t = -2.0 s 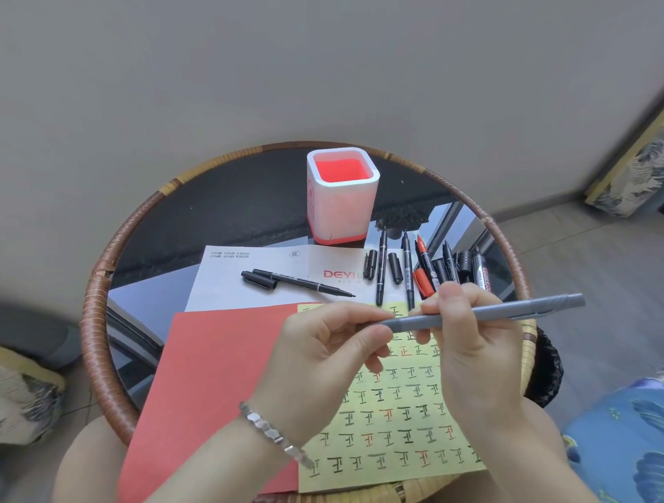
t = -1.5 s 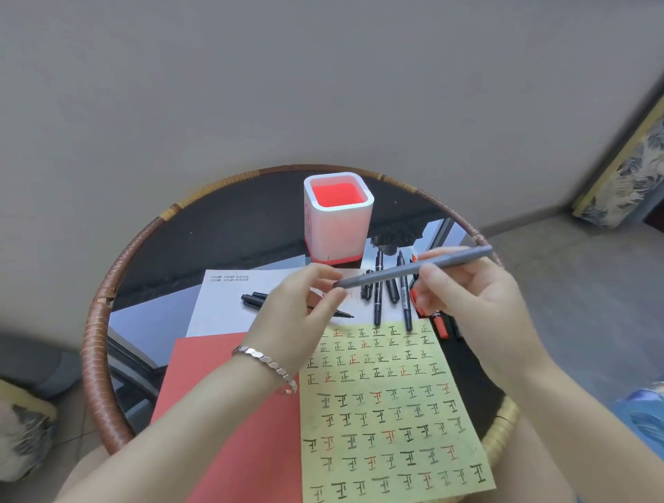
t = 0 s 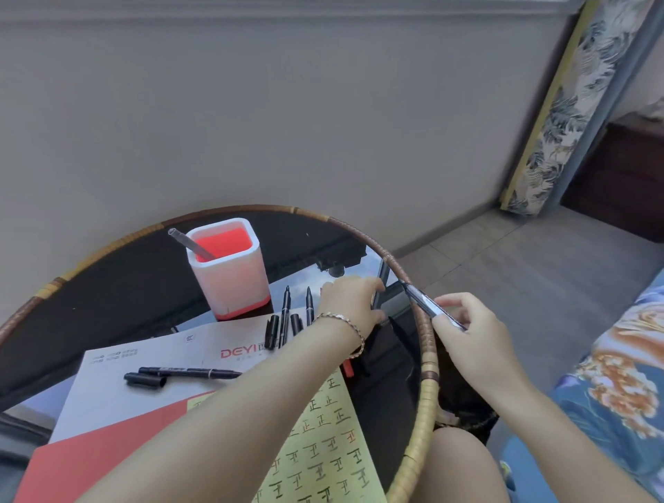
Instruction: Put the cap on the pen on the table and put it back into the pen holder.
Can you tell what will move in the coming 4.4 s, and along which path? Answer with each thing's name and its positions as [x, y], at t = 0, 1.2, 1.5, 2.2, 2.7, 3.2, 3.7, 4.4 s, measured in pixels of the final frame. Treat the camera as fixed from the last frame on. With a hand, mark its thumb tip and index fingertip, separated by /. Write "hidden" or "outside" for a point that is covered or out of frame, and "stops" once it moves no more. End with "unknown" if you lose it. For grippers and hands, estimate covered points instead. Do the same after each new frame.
thick black marker: [434, 309] [258, 377] [267, 381] [271, 359] [481, 300] hidden hidden hidden
thick black marker cap: hidden [167, 372] [198, 377] [217, 338] [477, 265] hidden hidden hidden
black gel pen: [401, 319] [401, 319] [401, 319] [401, 319] [401, 319] [396, 308] [392, 305] [323, 325]
black gel pen cap: [339, 324] [339, 324] [339, 324] [339, 324] [339, 324] [355, 327] [341, 339] [205, 362]
left hand: [385, 302]/[382, 277] [164, 352]/[162, 356] [200, 354]/[187, 354] [238, 334]/[216, 327] [312, 323]/[318, 307] [363, 331]/[361, 298] [358, 343]/[351, 318] [222, 338]/[217, 322]
right hand: [433, 315]/[426, 303] [243, 399]/[236, 383] [248, 409]/[242, 387] [256, 385]/[250, 368] [474, 285]/[484, 273] [396, 314]/[398, 297] [394, 313]/[391, 299] [349, 321]/[330, 324]

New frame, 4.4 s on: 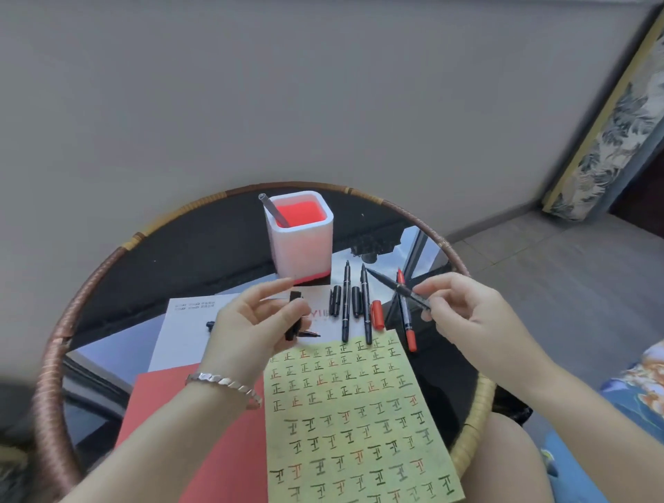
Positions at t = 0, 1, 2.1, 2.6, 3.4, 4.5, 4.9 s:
black gel pen: [407, 294] [349, 347] [382, 191] [312, 206] stops
black gel pen cap: [294, 315] [282, 349] [393, 161] [314, 197] stops
red marker: [406, 310] [406, 310] [406, 310] [406, 310] [463, 289] [360, 335] [364, 340]
red marker cap: [378, 315] [378, 315] [378, 315] [378, 315] hidden [289, 314] [316, 341]
left hand: [308, 297]/[304, 282] [309, 347]/[308, 336] [308, 306]/[313, 298] [327, 308]/[341, 301] [382, 267]/[388, 270] [286, 309]/[292, 303] [327, 341]/[331, 344]
right hand: [426, 294]/[410, 294] [349, 358]/[344, 347] [356, 200]/[354, 200] [378, 224]/[378, 199] [463, 306]/[452, 284] [353, 346]/[355, 339] [366, 346]/[358, 337]

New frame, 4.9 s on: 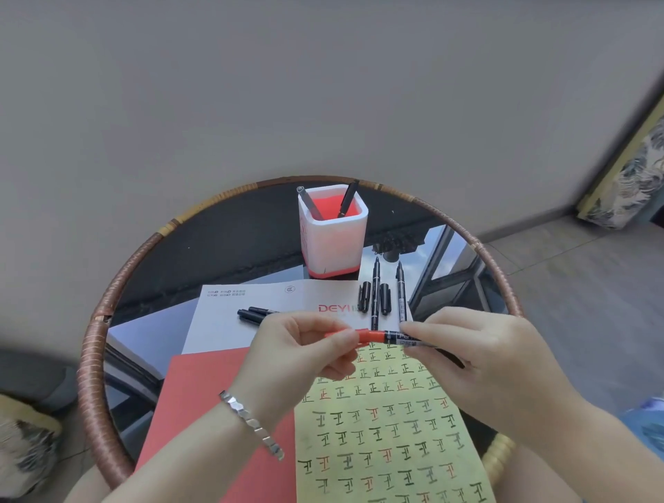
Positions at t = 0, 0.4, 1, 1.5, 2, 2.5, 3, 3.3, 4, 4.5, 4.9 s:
red marker: [405, 338] [404, 340] [383, 328] [383, 150] [355, 209] stops
red marker cap: [351, 336] [358, 336] [334, 317] [417, 116] [358, 200] stops
thin black marker: [402, 294] [402, 294] [402, 294] [402, 294] [402, 294] [422, 277] [465, 286] [427, 297] [374, 330] [381, 309] [327, 262]
small black marker cap: [385, 299] [385, 299] [385, 299] [385, 299] [385, 299] [385, 299] [349, 287] [322, 278] [321, 307] [335, 285] [286, 242]
left hand: [362, 336]/[368, 340] [390, 344]/[391, 325] [373, 308]/[371, 323] [303, 297]/[312, 294] [334, 308]/[344, 310] [393, 298]/[396, 270] [394, 245]/[402, 256] [303, 250]/[331, 270] [328, 298]/[332, 292] [356, 275]/[357, 269] [297, 234]/[292, 220]
right hand: [404, 345]/[394, 335] [410, 343]/[402, 331] [383, 331]/[374, 319] [374, 152]/[386, 133] [375, 214]/[373, 193] [417, 297]/[420, 269] [461, 312]/[454, 285] [441, 309]/[427, 303] [369, 343]/[370, 324] [372, 320]/[370, 311] [356, 306]/[357, 274]

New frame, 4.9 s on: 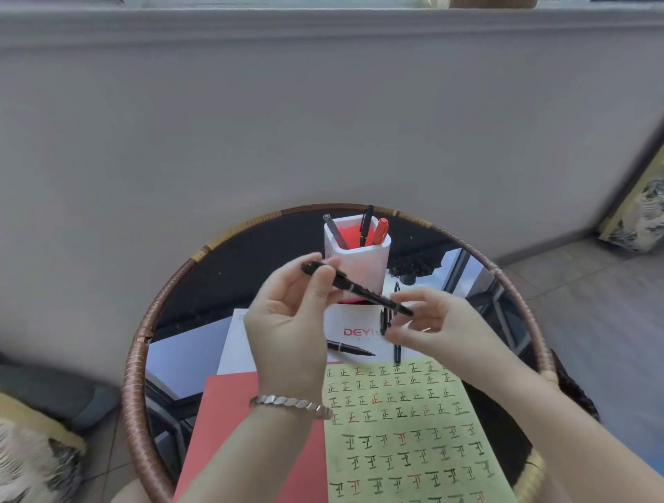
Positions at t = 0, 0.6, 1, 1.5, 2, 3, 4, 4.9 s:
thin black marker: [359, 290] [354, 232] [342, 238] stops
small black marker cap: [323, 273] [352, 226] hidden hidden hidden hidden hidden hidden
thin black marker: [397, 324] [426, 304] [474, 306] [470, 306] [416, 341] [424, 339] [265, 268] [349, 237]
small black marker cap: [385, 320] [385, 320] [389, 317] [353, 284] [330, 318] [373, 329] [224, 263] hidden
thin black marker: [334, 345] [334, 345] [334, 345] [334, 345] [334, 345] hidden [321, 333] [391, 326]
left hand: [331, 265]/[327, 253] [354, 230]/[354, 194] [393, 326]/[407, 292] [349, 261]/[362, 278] [324, 304]/[333, 309] [394, 329]/[391, 321] [231, 249]/[229, 246] [275, 328]/[292, 313]
right hand: [382, 331]/[382, 300] [428, 329]/[425, 298] [476, 337]/[470, 308] [474, 337]/[465, 307] [417, 354]/[418, 351] [433, 350]/[415, 340] [345, 332]/[338, 334] [400, 333]/[387, 328]

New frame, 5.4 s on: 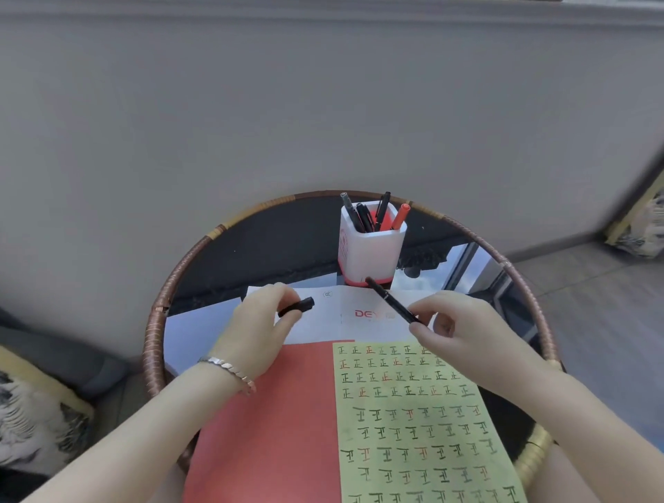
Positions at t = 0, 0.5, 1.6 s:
thin black marker: [398, 306] [445, 305] [434, 326]
small black marker cap: [297, 307] [346, 325] [367, 333]
left hand: [296, 304]/[301, 301] [349, 327]/[362, 316] [383, 329]/[395, 332]
right hand: [405, 321]/[399, 321] [436, 302]/[442, 294] [444, 292]/[428, 320]

